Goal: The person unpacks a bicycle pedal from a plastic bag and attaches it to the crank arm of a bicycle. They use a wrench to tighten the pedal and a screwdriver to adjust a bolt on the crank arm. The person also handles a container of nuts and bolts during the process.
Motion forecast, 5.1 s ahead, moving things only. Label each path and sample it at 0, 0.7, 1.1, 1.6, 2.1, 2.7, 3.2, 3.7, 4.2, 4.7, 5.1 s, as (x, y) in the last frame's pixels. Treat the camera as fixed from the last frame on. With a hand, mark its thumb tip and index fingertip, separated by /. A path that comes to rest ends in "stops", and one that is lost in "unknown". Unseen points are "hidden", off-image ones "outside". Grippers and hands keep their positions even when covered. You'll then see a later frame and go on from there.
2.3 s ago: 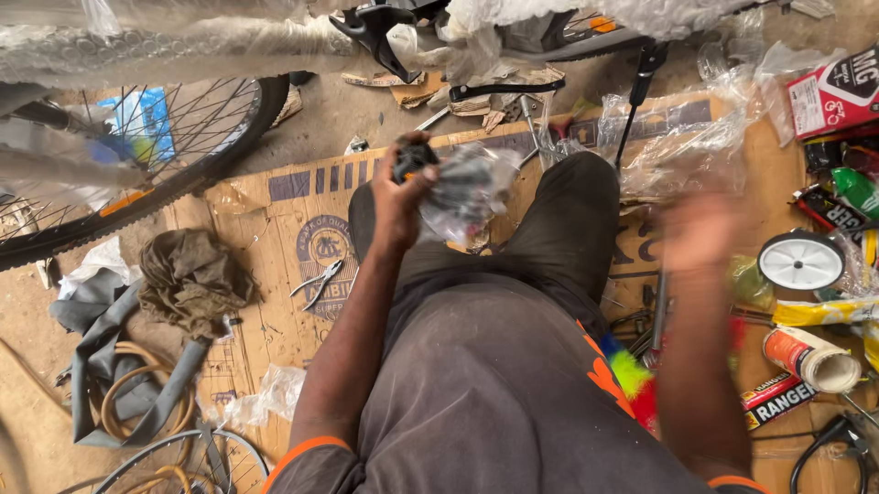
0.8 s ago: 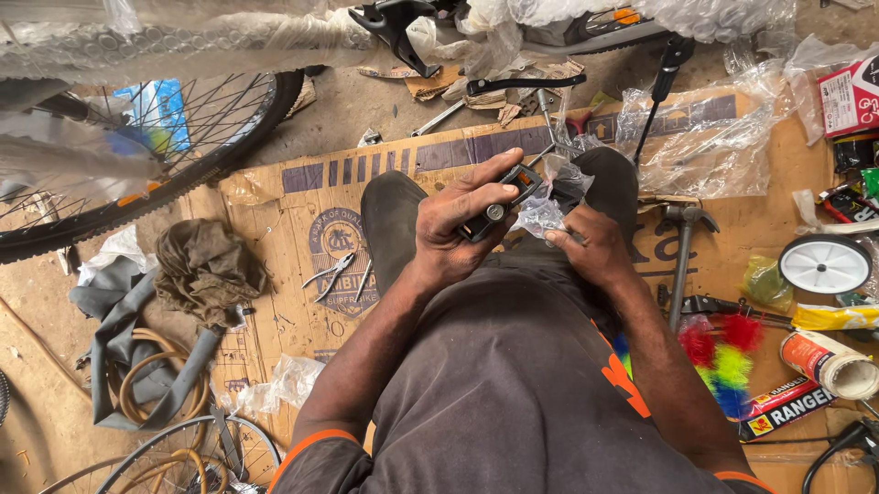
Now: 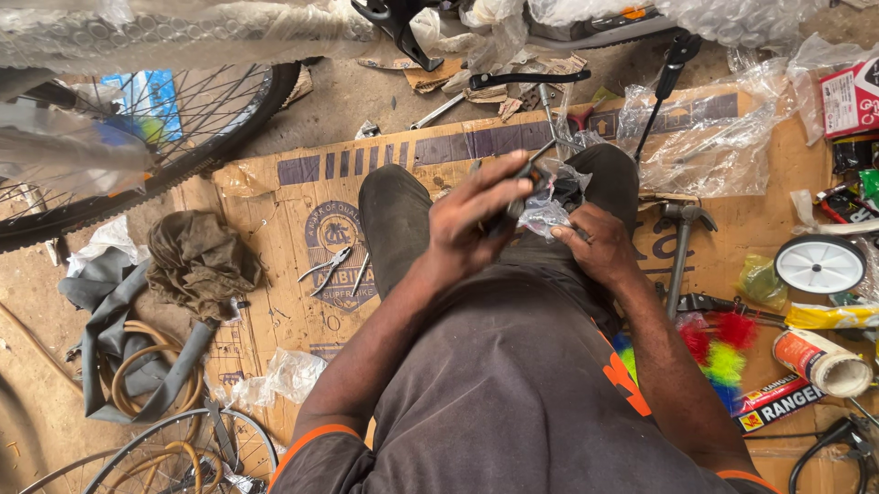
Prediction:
black bicycle pedal: (511, 199) (458, 160) stops
black bicycle pedal: hidden (536, 221) (525, 206) (517, 215) (624, 165) (615, 178) (660, 153) (681, 125) (653, 149) (649, 148) (622, 170)
clear plastic bag with red print: (549, 203) (524, 209) (519, 197) (481, 204) (429, 187) hidden hidden (427, 127) stops
black crank arm: (529, 78) (529, 78) (529, 78) (529, 78) (529, 78) hidden hidden (502, 58) (491, 72) stops
left hand: (519, 208)/(525, 185) (499, 179)/(528, 184) (504, 164)/(503, 163) (466, 167)/(479, 165) (406, 162)/(396, 159) (561, 87)/(556, 93) (452, 115)/(440, 104) (492, 78)/(482, 59) (608, 174)/(612, 150) (596, 171)/(580, 160) (589, 195)/(583, 169)
right hand: (556, 230)/(569, 230) (566, 198)/(550, 189) (534, 217)/(524, 191) (523, 219)/(521, 187) (640, 176)/(642, 165) (630, 175)/(637, 163) (663, 167)/(672, 150) (696, 146)/(710, 115) (647, 174)/(643, 142) (642, 177)/(635, 144) (663, 173)/(639, 140)

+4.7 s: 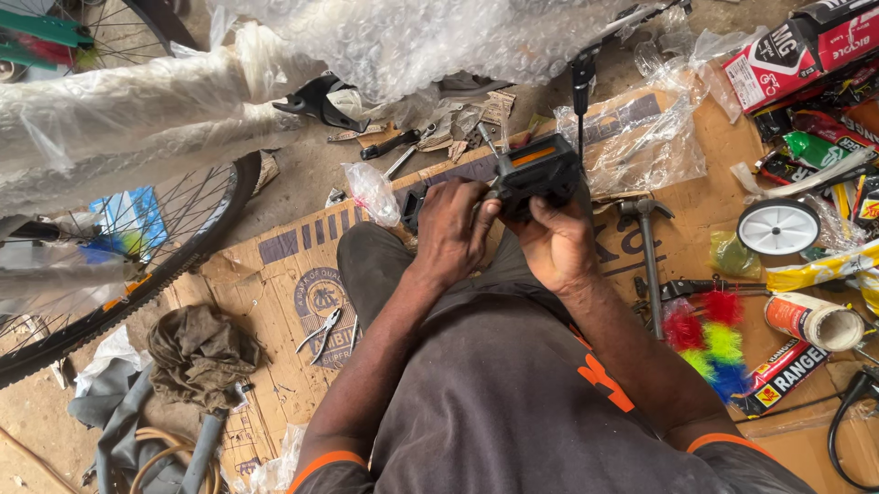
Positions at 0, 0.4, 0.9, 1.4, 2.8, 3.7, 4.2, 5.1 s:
black bicycle pedal: (537, 173) (522, 195) (530, 200) (495, 199) (533, 202) (503, 207) (505, 203) (494, 221)
left hand: (497, 203)/(484, 196) (496, 225)/(484, 205) (508, 229)/(502, 204) (436, 190)/(468, 193) (513, 233)/(509, 208) (470, 216)/(466, 197) (459, 213)/(457, 193) (439, 204)/(444, 231)
right hand: (538, 199)/(528, 171) (560, 189)/(537, 164) (565, 198)/(541, 171) (508, 234)/(531, 193) (550, 209)/(525, 193) (537, 212)/(524, 213) (539, 214)/(528, 203) (558, 203)/(542, 208)

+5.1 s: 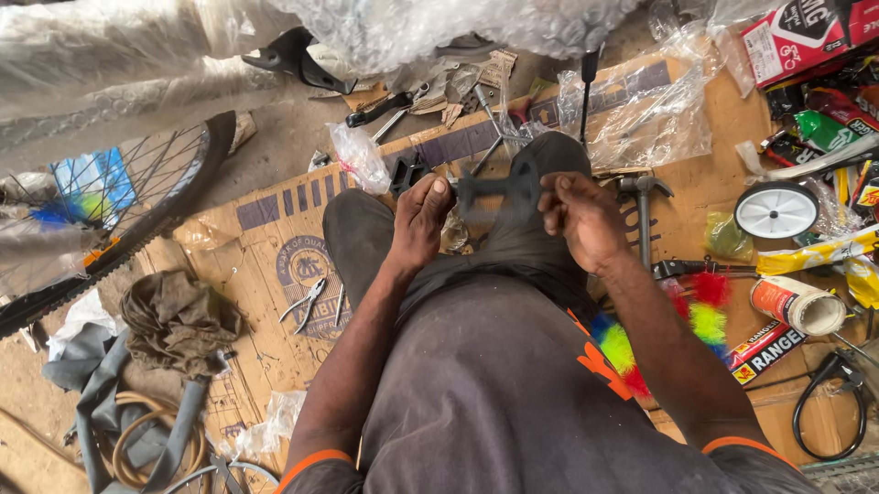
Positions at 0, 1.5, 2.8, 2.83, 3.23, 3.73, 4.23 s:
black bicycle pedal: (497, 200) (388, 177) (383, 176) (383, 179) (385, 179) (383, 178) (373, 174)
left hand: (440, 180)/(444, 209) (363, 151)/(373, 142) (350, 151)/(358, 138) (355, 150)/(360, 140) (362, 141)/(374, 142) (360, 138)/(365, 138) (351, 136)/(365, 138)
right hand: (564, 182)/(546, 187) (383, 214)/(392, 193) (389, 214)/(383, 192) (388, 215)/(383, 192) (388, 218)/(386, 192) (433, 210)/(433, 201) (380, 215)/(376, 205)

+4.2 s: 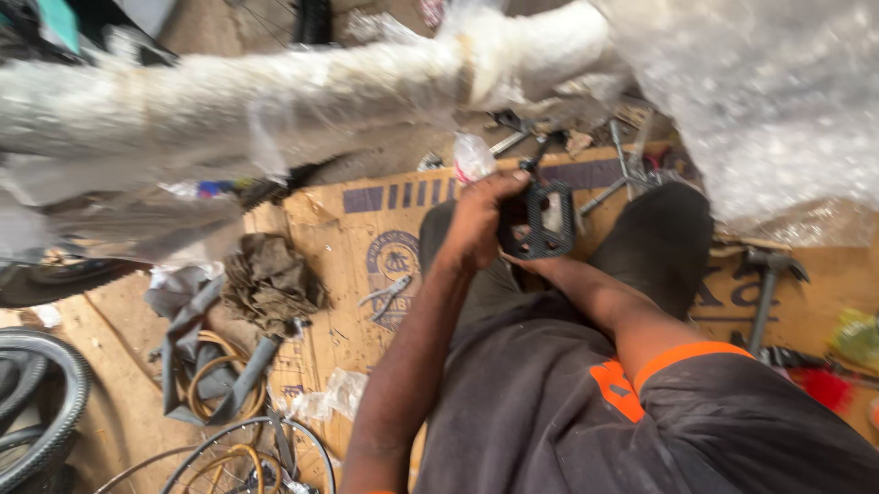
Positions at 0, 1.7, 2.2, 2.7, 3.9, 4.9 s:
black bicycle pedal: (537, 220) hidden (515, 159) (513, 144) (480, 154) (508, 176)
bunch of steel wrenches: hidden hidden (662, 251) (662, 251) (631, 286) (608, 227)
long clear packet with yellow label: hidden hidden (656, 386) (692, 359) (719, 338) (719, 338)
black crank arm: (540, 148) hidden (548, 105) (564, 95) (534, 113) (546, 131)
right hand: (483, 237)/(480, 226) (505, 285)/(501, 273) (630, 266)/(635, 251) (721, 336)/(725, 328) (627, 295)/(633, 294) (590, 247)/(590, 241)

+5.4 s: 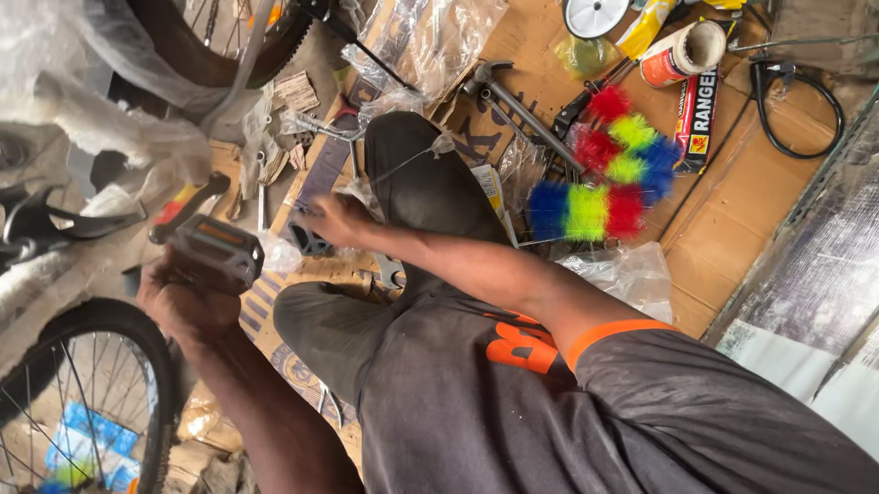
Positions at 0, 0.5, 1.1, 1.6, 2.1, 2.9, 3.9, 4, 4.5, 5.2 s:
black bicycle pedal: (216, 252) (268, 234) (257, 203) (244, 208) (230, 214) (240, 252) (240, 252) (240, 252) (277, 237) (289, 222)
bunch of steel wrenches: (308, 210) hidden hidden hidden hidden (370, 241) stops
small steel pliers: hidden hidden (292, 437) (292, 437) (292, 437) (308, 400) (353, 248) stops
blue, yellow and red fuzzy brush: (586, 211) (586, 211) (586, 211) (586, 211) (586, 211) (586, 211) (586, 211) (586, 211) (586, 211) (701, 204)
black crank arm: (190, 206) hidden hidden hidden hidden hidden (219, 216) stops
left hand: (160, 248)/(181, 232) (269, 259)/(269, 252) (260, 233)/(277, 231) (348, 264)/(351, 260) outside/(367, 483) (334, 397)/(314, 402) (285, 267)/(276, 258) (237, 272)/(229, 252) (243, 236)/(258, 217) (255, 216)/(264, 201)
right hand: (298, 216)/(321, 218) (222, 216)/(226, 220) (198, 204)/(203, 198) unknown

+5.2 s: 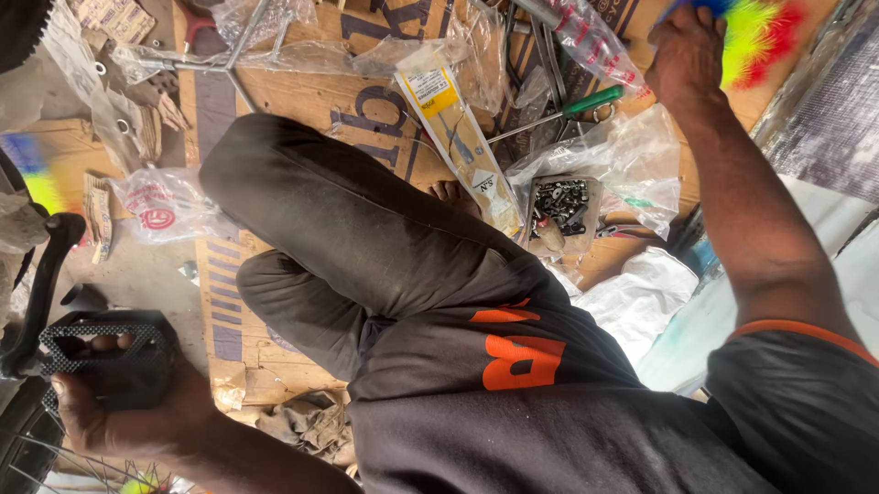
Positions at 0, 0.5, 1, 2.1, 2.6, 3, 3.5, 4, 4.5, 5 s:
black bicycle pedal: (110, 360) (126, 352) (121, 347) (133, 402) (153, 396) (163, 406) (147, 401) (122, 404) stops
red-handled adjustable pliers: (629, 232) hidden hidden (652, 256) (707, 210) (609, 23) (119, 243) outside outside (144, 483)
blue, yellow and red fuzzy brush: (742, 34) (692, 87) (692, 87) (692, 87) (692, 87) (692, 87) (692, 87) (692, 87) hidden hidden
clear zip plastic bag: (618, 165) (618, 165) (616, 138) (635, 221) (635, 221) (635, 221) hidden hidden hidden hidden
left hand: (50, 385)/(62, 342) (73, 382)/(92, 348) (78, 376)/(91, 348) (76, 431)/(85, 402) (83, 421)/(94, 396) (96, 441)/(103, 413) (77, 430)/(92, 401) (102, 456)/(77, 452) outside outside
right hand: (660, 71)/(653, 49) (524, 216)/(519, 194) (662, 126)/(669, 120) (647, 228)/(649, 225) (723, 167)/(735, 161) (514, 105)/(530, 79) (54, 321)/(47, 280) outside outside (228, 415)/(209, 396)

